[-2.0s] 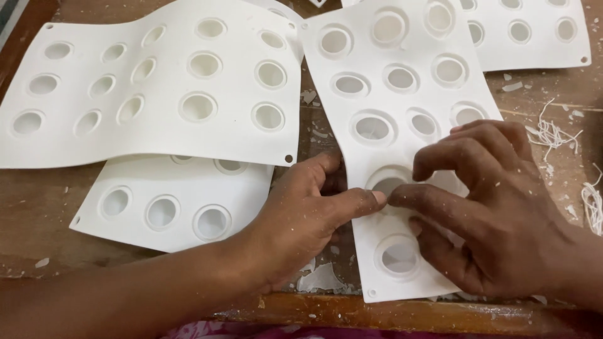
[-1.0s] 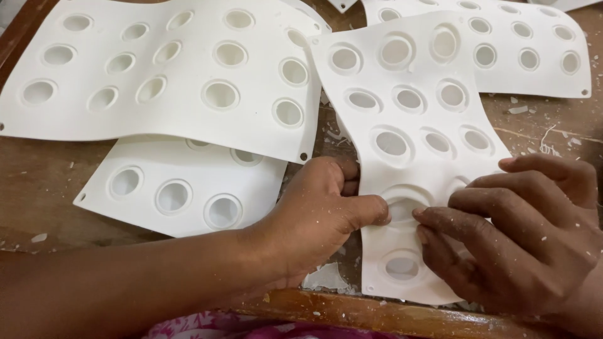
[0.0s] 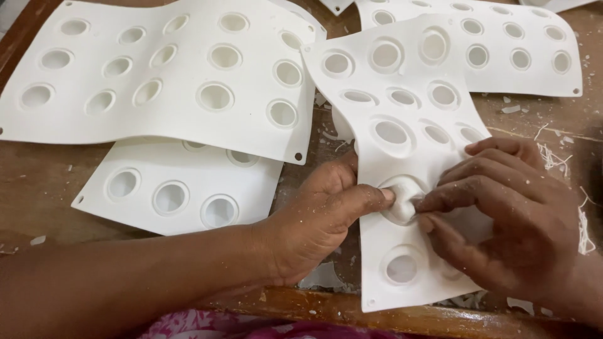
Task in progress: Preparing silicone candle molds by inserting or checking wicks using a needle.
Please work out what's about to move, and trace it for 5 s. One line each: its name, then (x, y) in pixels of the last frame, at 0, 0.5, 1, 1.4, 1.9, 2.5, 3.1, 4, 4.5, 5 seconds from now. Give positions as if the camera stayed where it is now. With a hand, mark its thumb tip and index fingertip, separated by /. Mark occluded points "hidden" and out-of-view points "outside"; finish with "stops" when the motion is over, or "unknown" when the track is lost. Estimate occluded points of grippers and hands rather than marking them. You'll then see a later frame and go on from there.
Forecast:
white silicone candle mold: (435, 133) (443, 132) (437, 136) (413, 141) (412, 142) (417, 146) (411, 149) (411, 151) (416, 151) (436, 151)
short white wick string: hidden hidden (434, 185) (416, 193) (408, 201) (421, 193) hidden hidden hidden (365, 251)
left hand: (390, 195)/(407, 170) (396, 195)/(409, 176) (400, 220)/(398, 201) (349, 212)/(355, 203) (288, 224)/(303, 223) (359, 226)/(368, 212) (379, 223)/(392, 210) (354, 228)/(362, 222) (367, 204)/(358, 193) (361, 200)/(360, 190)
right hand: (421, 215)/(430, 208) (425, 215)/(432, 191) (444, 185)/(454, 180) (429, 183)/(440, 182) (423, 192)/(434, 190) (481, 171)/(462, 150) (474, 164)/(462, 150) (468, 180)/(451, 174) (436, 234)/(408, 207) (500, 199)/(466, 186)

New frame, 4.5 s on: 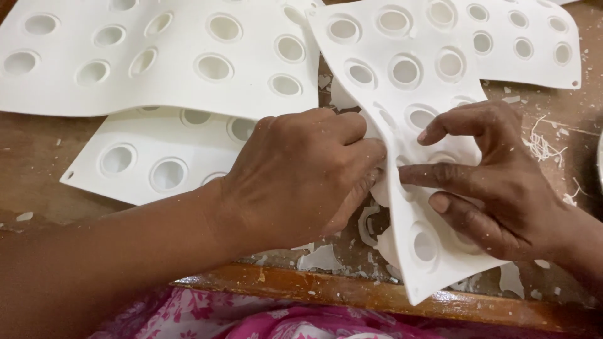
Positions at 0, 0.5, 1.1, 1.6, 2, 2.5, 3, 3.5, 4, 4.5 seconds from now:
white silicone candle mold: (421, 119) (441, 118) (454, 114) (444, 117) (442, 118) (437, 120) stops
long metal needle: hidden hidden hidden (372, 158) (369, 157) (366, 155) (362, 154) (360, 153) (360, 151) (351, 155)
short white wick string: hidden (366, 218) (364, 218) (363, 219) (365, 212) (368, 205) (371, 197) stops
left hand: (369, 172)/(360, 160) (364, 168)/(363, 156) (375, 175)/(420, 122) (374, 188)/(430, 135) (379, 188)/(436, 138) (389, 194)/(426, 140) (367, 171)/(425, 135) (369, 167)/(421, 134) (365, 166)/(427, 131) (363, 177)/(420, 127)
right hand: (437, 202)/(409, 178) (503, 163)/(469, 156) (447, 183)/(442, 167) (443, 184)/(435, 168) (434, 199)/(419, 183) (425, 193)/(424, 186) (434, 196)/(430, 177) (430, 192)/(431, 166) (456, 180)/(440, 166) (485, 175)/(442, 166)

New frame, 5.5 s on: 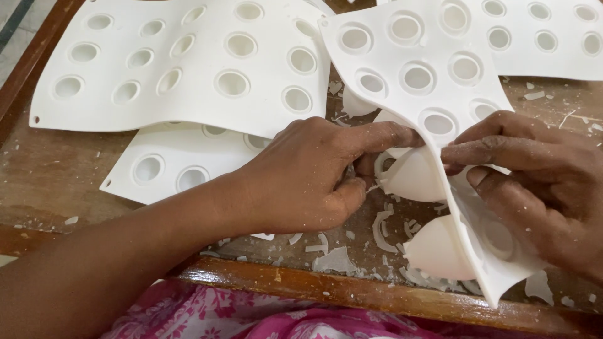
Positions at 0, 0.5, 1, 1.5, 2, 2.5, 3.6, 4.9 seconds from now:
short white wick string: (373, 188) (372, 189) (372, 189) (384, 198) (399, 208) (399, 208) (415, 189) (406, 191)
left hand: (345, 184)/(411, 135) (343, 198)/(405, 132) (338, 177)/(411, 135) (358, 183)/(409, 142) (385, 173)/(425, 142) (391, 200)/(411, 177) (428, 204)/(418, 185) (372, 200)/(385, 184)
right hand: (489, 178)/(446, 167) (487, 174)/(444, 164) (495, 177)/(440, 167) (445, 180)/(432, 167) (500, 192)/(452, 147) (481, 173)/(474, 153) (495, 165)/(480, 175) (487, 167)/(476, 157)

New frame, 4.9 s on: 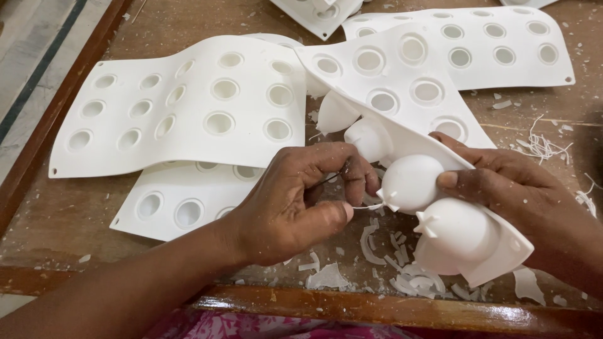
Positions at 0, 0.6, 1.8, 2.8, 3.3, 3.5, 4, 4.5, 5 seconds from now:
white silicone candle mold: (403, 138) (403, 139) (401, 137) (413, 132) (422, 138) (415, 145) (409, 151) (406, 150) (397, 152)
short white wick string: (367, 207) (361, 204) (343, 201) hidden hidden hidden hidden hidden hidden
left hand: (336, 218)/(349, 202) (348, 221)/(350, 204) (358, 168)/(368, 196) (370, 207)/(377, 196) (378, 230)/(391, 205) (363, 224)/(376, 214) (362, 212)/(383, 210) (357, 204)/(378, 199) (289, 133)/(298, 165)
right hand: (456, 177)/(450, 167) (453, 177)/(447, 165) (441, 192)/(432, 190) (408, 219)/(398, 189) (415, 215)/(400, 196) (416, 212)/(403, 198) (414, 228)/(402, 215) (421, 217)/(411, 190) (433, 164)/(425, 171)

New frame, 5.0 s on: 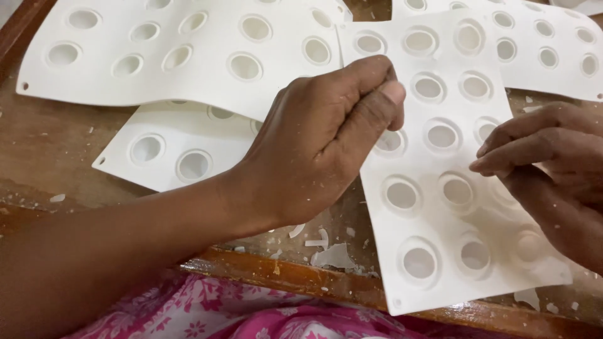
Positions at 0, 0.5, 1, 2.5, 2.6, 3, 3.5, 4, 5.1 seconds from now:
white silicone candle mold: (442, 136) (442, 136) (466, 148) (412, 94) (416, 71) (481, 61) stops
long metal needle: hidden hidden outside outside outside outside (587, 114) (521, 128) (497, 107)
left hand: (398, 88)/(378, 130) (487, 247)/(557, 252) (379, 198)/(480, 191) (405, 6)/outside outside (434, 81)/(423, 50) (525, 166)/(541, 145) (482, 151)/(475, 156) (465, 142)/(463, 140)
right hand: (496, 159)/(487, 164) (477, 260)/(460, 219) outside outside outside outside (528, 191)/(546, 156) outside outside

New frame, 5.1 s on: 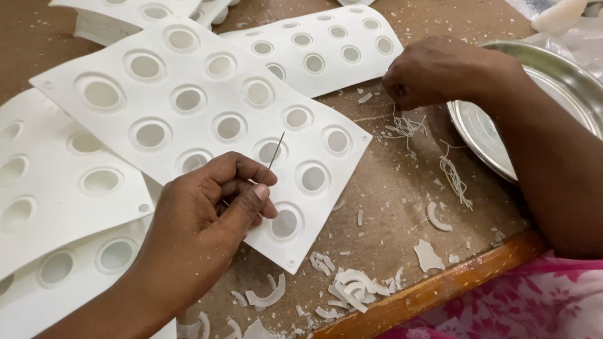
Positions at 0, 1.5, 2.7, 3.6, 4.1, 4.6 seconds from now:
long metal needle: (276, 153) (255, 152) (305, 177) (292, 166) (300, 181) (267, 202)
short white wick string: (395, 115) (301, 186) (311, 162) (322, 168) (337, 170) (306, 207)
left hand: (267, 196)/(271, 191) (287, 196)/(281, 195) (296, 226)/(313, 217) (287, 210)/(293, 212) (278, 209)/(285, 178) (253, 179)/(229, 143)
right hand: (403, 103)/(409, 98) (315, 193)/(301, 179) (324, 153)/(318, 146) (322, 141)/(310, 139) (334, 140)/(323, 142) (322, 206)/(317, 202)

